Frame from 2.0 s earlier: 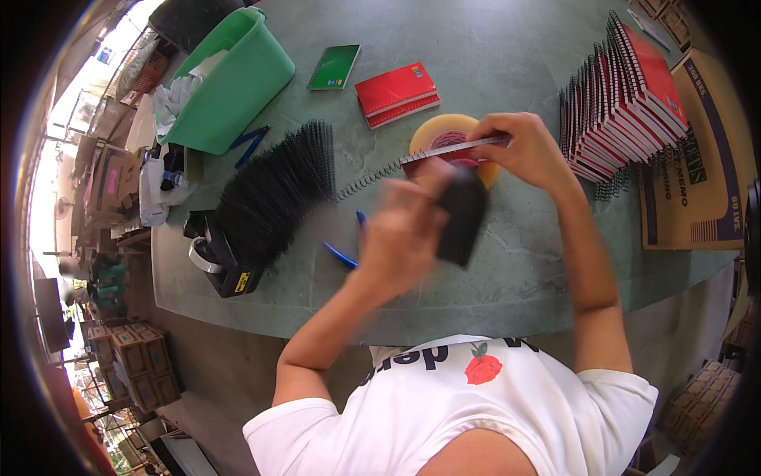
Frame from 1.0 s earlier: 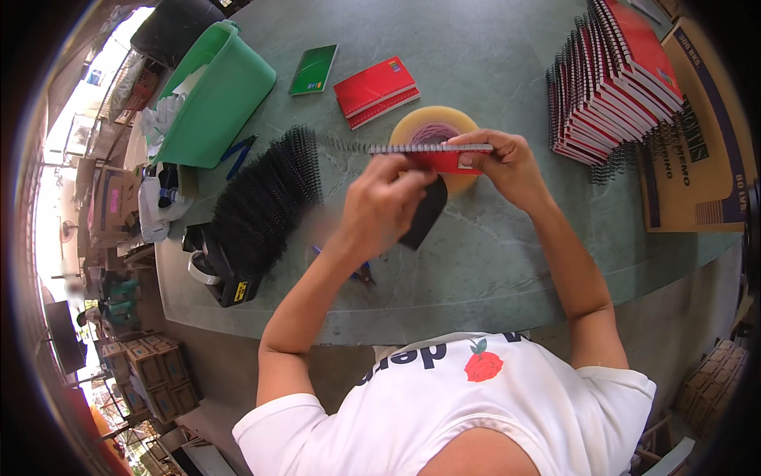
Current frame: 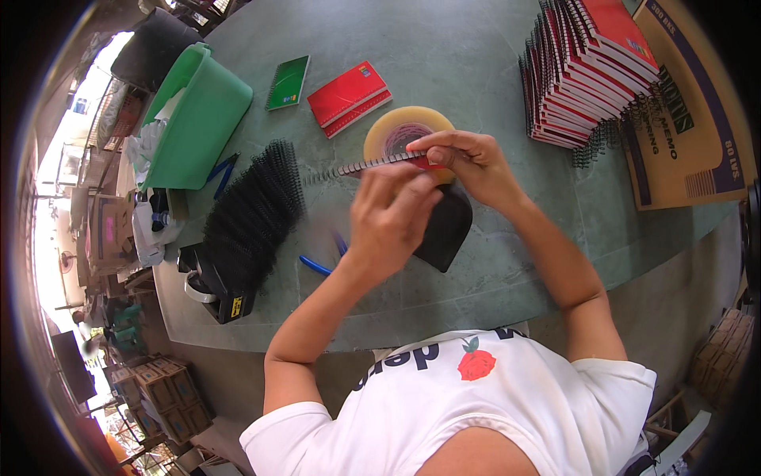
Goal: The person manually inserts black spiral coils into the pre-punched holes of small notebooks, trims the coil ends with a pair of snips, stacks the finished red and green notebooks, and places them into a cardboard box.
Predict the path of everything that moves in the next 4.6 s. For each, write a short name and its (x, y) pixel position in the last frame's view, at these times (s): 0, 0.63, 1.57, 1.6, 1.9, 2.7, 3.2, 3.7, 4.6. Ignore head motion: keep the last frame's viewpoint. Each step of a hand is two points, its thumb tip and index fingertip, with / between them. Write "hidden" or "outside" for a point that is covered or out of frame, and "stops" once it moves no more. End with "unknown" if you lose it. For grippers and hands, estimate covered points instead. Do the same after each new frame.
small red notebook: (404, 164) (400, 160) (380, 112) (411, 119) outside (612, 13) stops
small red notebook: (347, 93) (347, 93) (347, 93) (347, 93) (347, 93) (348, 90) (384, 127) (393, 146) (387, 159)
black spiral coil: (369, 164) (369, 151) (392, 105) (424, 118) hidden hidden (575, 4) stops
left hand: (430, 195)/(429, 175) (458, 159)/(455, 137) (394, 164)/(385, 145) (412, 169)/(404, 147) (373, 142)/(362, 112) (356, 120)/(346, 102) (346, 113)/(346, 112) (344, 156)/(343, 151) (358, 155)/(345, 153)
right hand: (429, 160)/(414, 147) (446, 158)/(441, 149) (452, 129)/(447, 132) (445, 130)/(436, 130) unknown

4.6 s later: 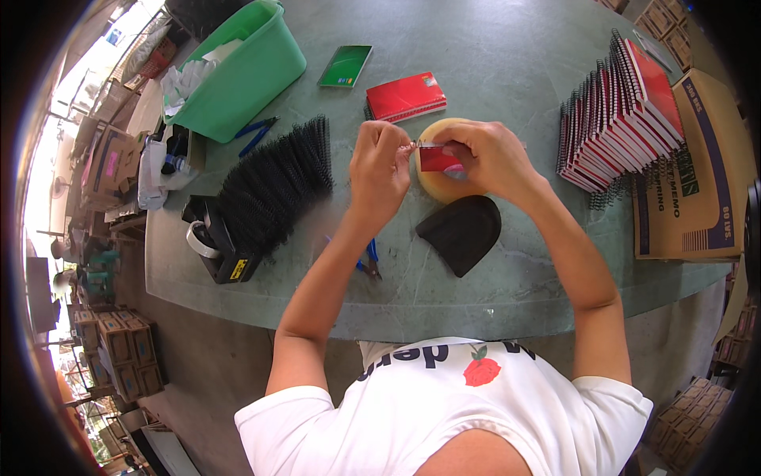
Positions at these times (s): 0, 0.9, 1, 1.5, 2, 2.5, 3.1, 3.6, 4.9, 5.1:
black curved rubber pad: (461, 233) (473, 234) (475, 231) (450, 221) (461, 217) (475, 219) (461, 228) stops
small red notebook: (447, 157) (456, 148) (469, 148) (465, 161) (460, 162) (462, 156) (474, 167) (445, 162) (652, 79) (652, 76)
black spiral coil: (410, 145) (399, 136) (395, 136) (427, 152) (424, 148) (452, 148) (491, 159) (435, 144) (629, 63) (632, 66)
left hand: (418, 147)/(407, 141) (460, 226)/(462, 201) (454, 220)/(454, 186) (438, 198)/(462, 176) (453, 189)/(468, 170) (476, 190)/(485, 174) (485, 168)/(485, 145) (509, 171)/(514, 164) (396, 122)/(383, 117) (370, 133)/(356, 133)
right hand: (449, 147)/(438, 141) (454, 138)/(450, 123) (489, 143)/(486, 128) (489, 167)/(480, 149) (482, 171)/(475, 154) (487, 170)/(476, 155) (489, 171)/(482, 164) (496, 175)/(492, 164) (641, 103)/(648, 86) (646, 99)/(652, 86)

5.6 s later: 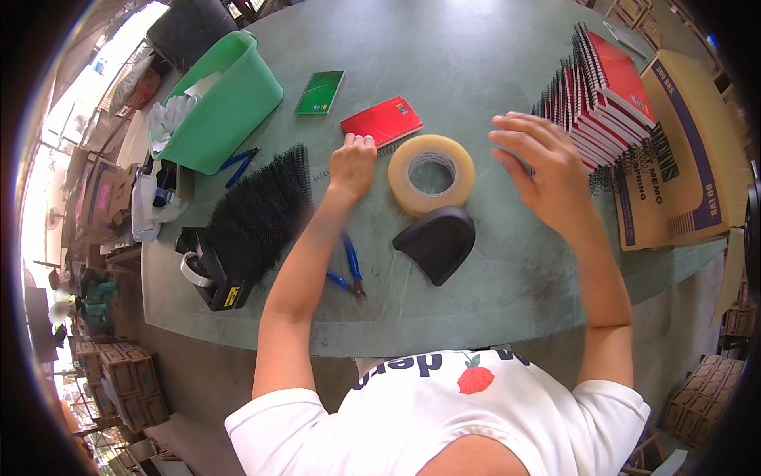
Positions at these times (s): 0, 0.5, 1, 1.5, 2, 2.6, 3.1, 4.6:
black curved rubber pad: (438, 243) (438, 243) (438, 243) (438, 243) (451, 248) (416, 220) (429, 232) (449, 247)
small red notebook: (382, 121) (421, 172) (418, 176) (421, 177) (420, 172) (435, 177) (435, 175) (412, 179)
black spiral coil: (327, 171) (380, 161) (387, 178) (384, 172) (362, 177) (394, 167) (397, 151) (405, 166)
left hand: (369, 152)/(366, 147) (378, 169)/(374, 163) (388, 174)/(389, 191) (387, 168)/(377, 164) (441, 241)/(438, 208) (402, 212)/(416, 191) (425, 214)/(438, 197) (480, 188)/(484, 171)
right hand: (499, 151)/(499, 134) (430, 164)/(418, 153) (425, 163)/(412, 157) (414, 164)/(407, 154) (418, 156)/(413, 144) (460, 180)/(450, 163) (461, 181)/(450, 165) (469, 187)/(466, 175)

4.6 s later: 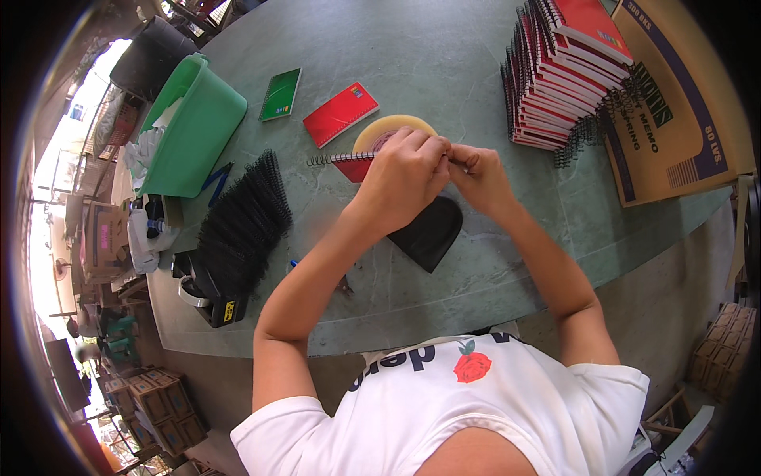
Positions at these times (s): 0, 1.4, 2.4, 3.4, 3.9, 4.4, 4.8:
small red notebook: (375, 167) outside (581, 8) stops
small red notebook: (340, 113) (340, 113) (338, 112) (379, 162) (382, 160) (383, 152) (389, 165)
black spiral coil: (363, 156) hidden (541, 2) stops
black spiral coil: hidden hidden (344, 107) (340, 148) (338, 175) (342, 168) (341, 161)
left hand: (445, 164)/(446, 145) (372, 150)/(353, 116) (336, 135)/(336, 124) (350, 181)/(350, 166) (342, 174)/(334, 171) (342, 171)/(329, 166) (351, 170)/(336, 160)
right hand: (437, 163)/(433, 151) outside (484, 99)/(467, 66) (372, 155)/(364, 148) (377, 165)/(363, 157) (356, 159)/(356, 144) (376, 161)/(382, 151)

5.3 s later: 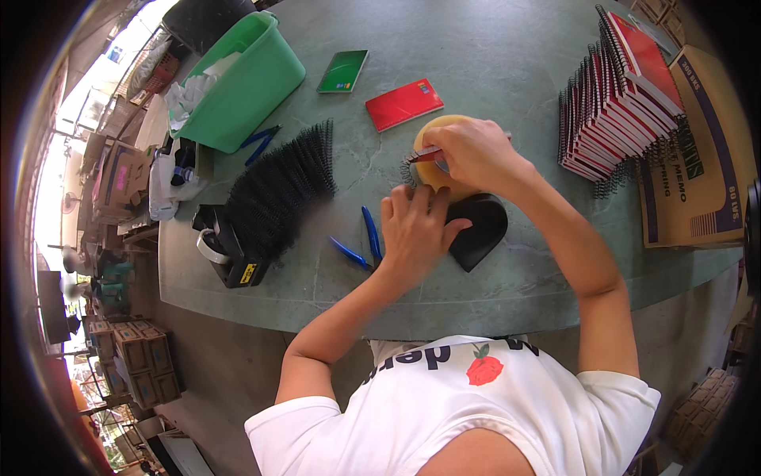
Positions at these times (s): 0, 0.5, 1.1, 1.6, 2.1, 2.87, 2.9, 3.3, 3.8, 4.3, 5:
black curved rubber pad: (477, 230) (401, 153) (410, 150) (414, 147) (436, 133) (476, 258) stops
small red notebook: (446, 154) (473, 147) (468, 163) (474, 170) (485, 163) (461, 170) (461, 169) (468, 172) (463, 168) (471, 176) (474, 198)
black spiral coil: (407, 170) (390, 96) hidden hidden hidden (436, 158) (436, 157) (385, 157) (460, 157) (468, 170) (477, 187)
left hand: (461, 219)/(441, 195) (415, 179)/(394, 154) (399, 181)/(402, 135) (429, 170)/(446, 146) (428, 134)/(428, 100) (465, 183)/(473, 152) (463, 178)/(473, 151) (470, 164)/(468, 158) (455, 160)/(457, 142) (464, 170)/(468, 142) (466, 185)/(460, 174)
right hand: (444, 154)/(438, 148) (491, 148)/(479, 131) (488, 164)/(478, 145) (486, 174)/(477, 158) (484, 169)/(474, 151) (475, 176)/(470, 155) (477, 175)/(471, 155) (491, 176)/(483, 158) (478, 168)/(475, 146) (487, 172)/(479, 163) (495, 182)/(495, 160)

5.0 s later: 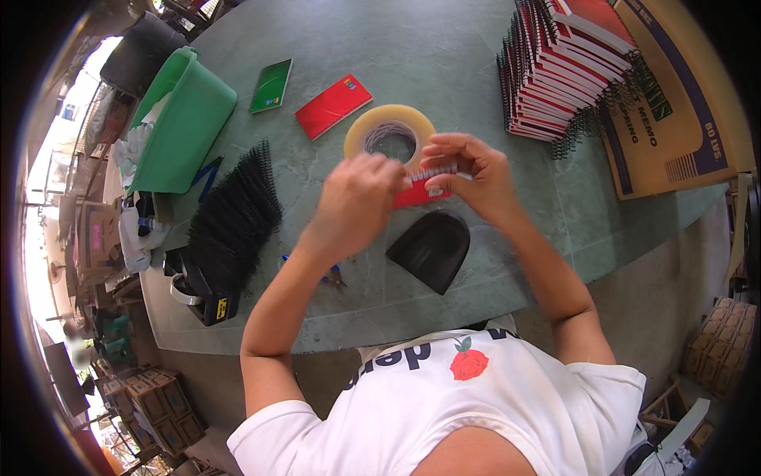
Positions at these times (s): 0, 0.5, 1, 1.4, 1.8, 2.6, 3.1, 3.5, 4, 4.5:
small red notebook: (414, 190) (394, 144) (340, 158) (353, 163) (370, 163) (398, 193) outside outside outside outside
small red notebook: (333, 106) (333, 106) (333, 106) (333, 106) (333, 106) (333, 106) (333, 106) (333, 106) (339, 101) (375, 107)
black spiral coil: (416, 177) (391, 135) (322, 155) (317, 177) (328, 156) (398, 171) outside outside outside outside
left hand: (402, 179)/(395, 168) (410, 141)/(404, 119) (419, 143)/(419, 130) (406, 153)/(413, 138) (410, 153)/(416, 137) (403, 168)/(397, 158) (324, 128)/(302, 101) (324, 139)/(323, 132) (324, 133)/(324, 125) (349, 128)/(344, 116)
right hand: (436, 167)/(431, 144) (421, 145)/(420, 132) (422, 143)/(420, 131) (420, 151)/(416, 140) (420, 153)/(417, 142) (407, 168)/(407, 160) (577, 21)/outside (588, 11)/(587, 4) unknown

